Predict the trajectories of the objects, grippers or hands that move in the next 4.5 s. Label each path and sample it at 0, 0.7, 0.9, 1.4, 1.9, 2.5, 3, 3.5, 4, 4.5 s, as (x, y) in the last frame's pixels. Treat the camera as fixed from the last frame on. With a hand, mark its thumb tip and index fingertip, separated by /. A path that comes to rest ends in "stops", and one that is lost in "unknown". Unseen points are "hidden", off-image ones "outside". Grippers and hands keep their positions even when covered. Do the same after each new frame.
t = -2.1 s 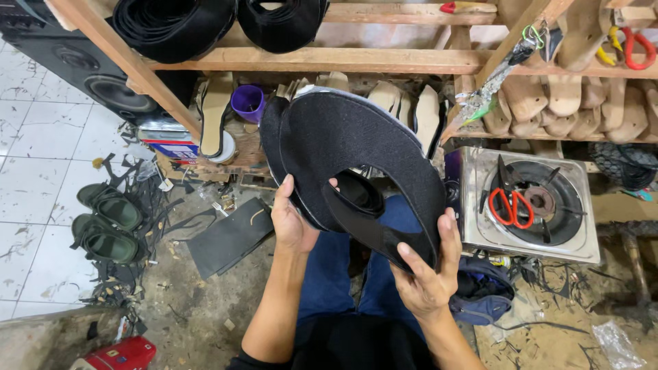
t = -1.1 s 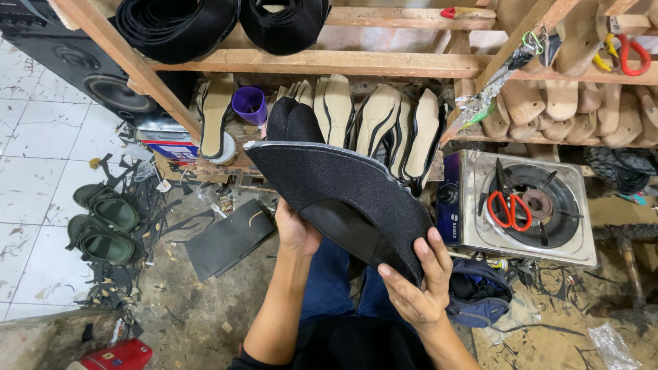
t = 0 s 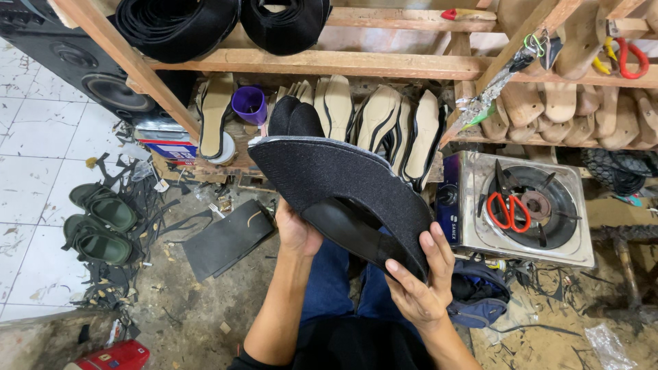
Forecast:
black fabric shoe upper: (347, 183) (512, 101) (566, 75) hidden hidden hidden hidden hidden hidden hidden
black fabric shoe upper: (305, 121) (325, 186) (334, 187) (334, 185) (330, 184) (354, 178) (344, 148) (334, 152) hidden hidden
black fabric shoe upper: (282, 117) (292, 164) (301, 166) (302, 167) (294, 165) (315, 165) (347, 224) (346, 207) (322, 184) (329, 182)
left hand: (288, 186)/(310, 174) (298, 186)/(328, 177) (306, 188)/(336, 179) (310, 188)/(339, 178) (305, 184)/(330, 169) (302, 174)/(331, 155) (301, 178)/(323, 184) (296, 176)/(322, 167) (284, 185)/(321, 172) (302, 179)/(339, 166)
right hand: (381, 260)/(387, 261) (513, 196)/(541, 179) (584, 152)/(617, 134) outside outside (385, 225)/(391, 190) (362, 247)/(377, 241) (380, 241)/(408, 224) outside (579, 40)/outside

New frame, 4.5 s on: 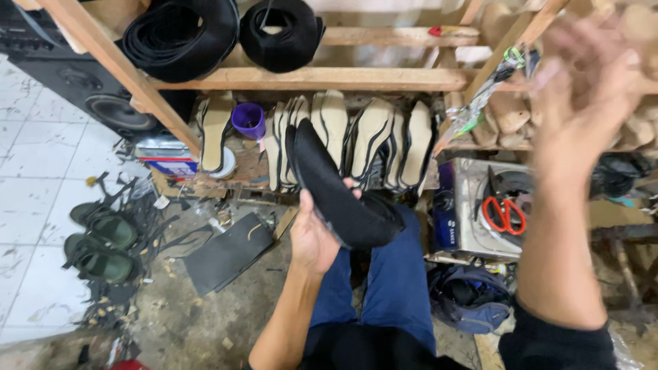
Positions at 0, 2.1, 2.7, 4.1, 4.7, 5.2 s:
black fabric shoe upper: hidden (303, 195) (361, 187) (380, 181) (402, 162) hidden
black fabric shoe upper: (327, 193) (271, 179) (326, 179) (344, 160) (347, 169) (361, 188)
left hand: (300, 191)/(337, 177) (280, 197)/(308, 182) (320, 187)/(344, 169) (336, 184)/(374, 168) (332, 187)/(358, 168) (331, 189)/(359, 177)
right hand: (555, 56)/(575, 18) (241, 57)/(239, 19) (386, 235)/(401, 202) (402, 239)/(423, 211) (424, 235)/(458, 214) unknown

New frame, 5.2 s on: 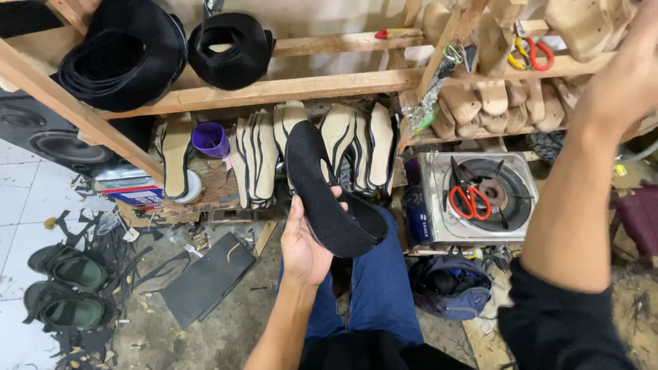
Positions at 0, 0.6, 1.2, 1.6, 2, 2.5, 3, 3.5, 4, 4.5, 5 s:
left hand: (294, 200)/(321, 184) (310, 206)/(320, 175) (341, 219)/(329, 175) (340, 219)/(330, 178) (340, 216)/(331, 175) stops

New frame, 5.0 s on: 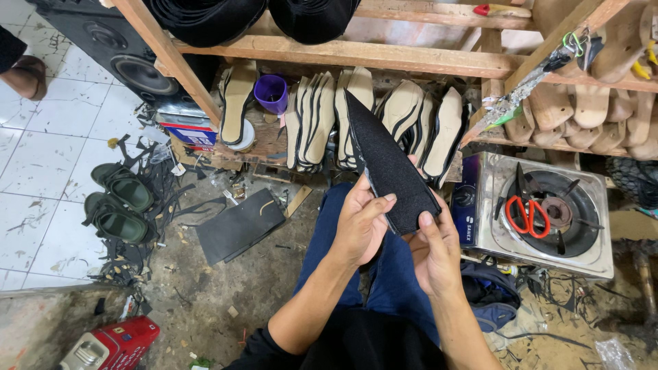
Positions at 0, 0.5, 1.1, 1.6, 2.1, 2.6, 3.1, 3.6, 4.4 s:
black fabric shoe upper: (389, 170) (387, 169) (413, 160) (393, 134) (361, 111) (333, 127) (333, 124) (317, 138) (340, 138)
left hand: (394, 198)/(398, 157) (395, 199)/(398, 155) (365, 170)/(373, 156) (355, 175)/(374, 171) (451, 303)/(450, 315) (461, 308)/(461, 319) (465, 312)/(465, 320) (466, 312)/(467, 320) (445, 270)/(461, 283)
right hand: (423, 214)/(423, 189) (424, 215)/(421, 190) (443, 211)/(451, 180) (417, 219)/(464, 187) (383, 230)/(446, 187) (370, 227)/(413, 187) (370, 226)/(413, 185) (361, 240)/(399, 196) (390, 233)/(432, 191)

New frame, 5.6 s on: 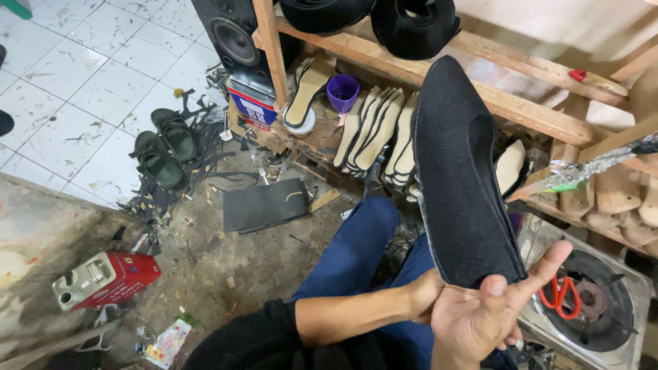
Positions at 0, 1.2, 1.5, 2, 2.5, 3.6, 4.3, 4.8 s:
black fabric shoe upper: (463, 180) (460, 187) (454, 193) (455, 196) (459, 199) (444, 169) (453, 194) (549, 196)
left hand: (467, 261)/(497, 290) (468, 262)/(496, 293) (469, 265)/(496, 294) (471, 266)/(498, 293) (468, 268)/(497, 291) (403, 152)/(417, 150) (413, 160)/(433, 161) (393, 190)/(410, 185)
right hand: (496, 284)/(557, 248) (488, 277)/(576, 247) (491, 273)/(568, 238) (486, 279)/(568, 245) (487, 281)/(569, 248) (446, 249)/(477, 232) (477, 252)/(485, 236) (552, 281)/(586, 267)

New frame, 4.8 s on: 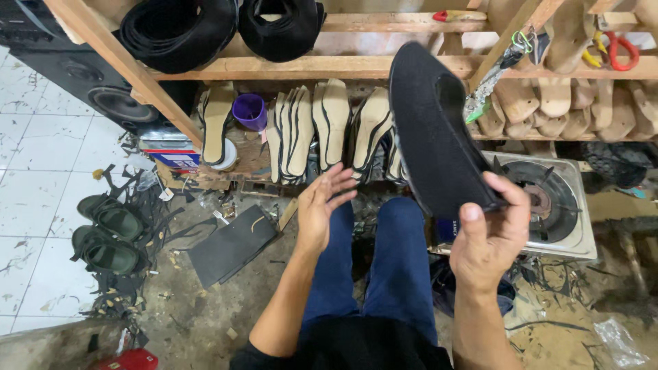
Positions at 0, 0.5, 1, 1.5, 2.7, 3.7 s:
black fabric shoe upper: (437, 134) (433, 145) (412, 167) (413, 169) (415, 166) (382, 160)
left hand: (324, 181)/(338, 169) (348, 187)/(369, 174) (359, 167)/(373, 185) (359, 164)/(374, 180) (352, 161)/(364, 175) (344, 176)/(345, 173)
right hand: (467, 206)/(490, 182) (519, 198)/(508, 159) (492, 183)/(484, 150) (489, 180)/(480, 148) (484, 175)/(483, 142) (439, 171)/(441, 141)

